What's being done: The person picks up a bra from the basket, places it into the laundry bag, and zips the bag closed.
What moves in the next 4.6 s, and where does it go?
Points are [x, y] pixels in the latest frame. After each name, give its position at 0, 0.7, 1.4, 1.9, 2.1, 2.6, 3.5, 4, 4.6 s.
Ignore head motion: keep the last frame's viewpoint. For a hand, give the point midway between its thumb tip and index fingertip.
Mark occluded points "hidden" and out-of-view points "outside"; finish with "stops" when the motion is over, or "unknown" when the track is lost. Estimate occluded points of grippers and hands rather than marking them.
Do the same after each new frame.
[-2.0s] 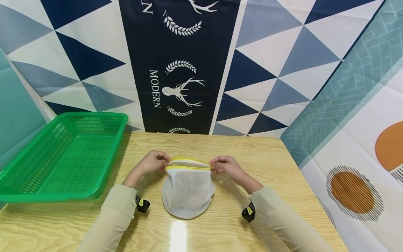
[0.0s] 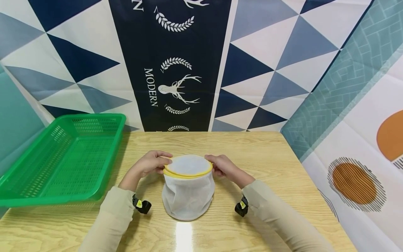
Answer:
white mesh laundry bag with yellow zipper: [188, 187] [187, 186] [183, 183] stops
left hand: [179, 159] [178, 157] [175, 153] [172, 147] [175, 147] [186, 152] [185, 149] [183, 147] [182, 146]
right hand: [214, 163] [212, 162] [209, 157] [207, 155] [207, 156] [208, 156] [196, 150] [188, 150] [187, 150]

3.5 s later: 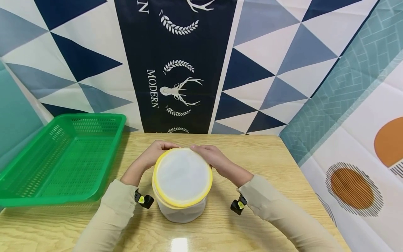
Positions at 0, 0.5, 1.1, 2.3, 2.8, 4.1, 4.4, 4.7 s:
right hand: [197, 152] [189, 152] [189, 152] [193, 152] [193, 151] [189, 150] stops

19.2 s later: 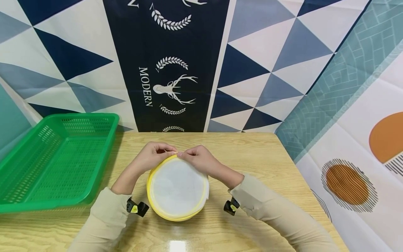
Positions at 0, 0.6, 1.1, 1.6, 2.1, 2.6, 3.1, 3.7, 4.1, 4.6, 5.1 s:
left hand: [183, 153] [180, 153] [181, 154] [182, 155] [181, 154] [180, 154] [179, 153] [181, 153] [179, 152] [178, 151] [176, 148]

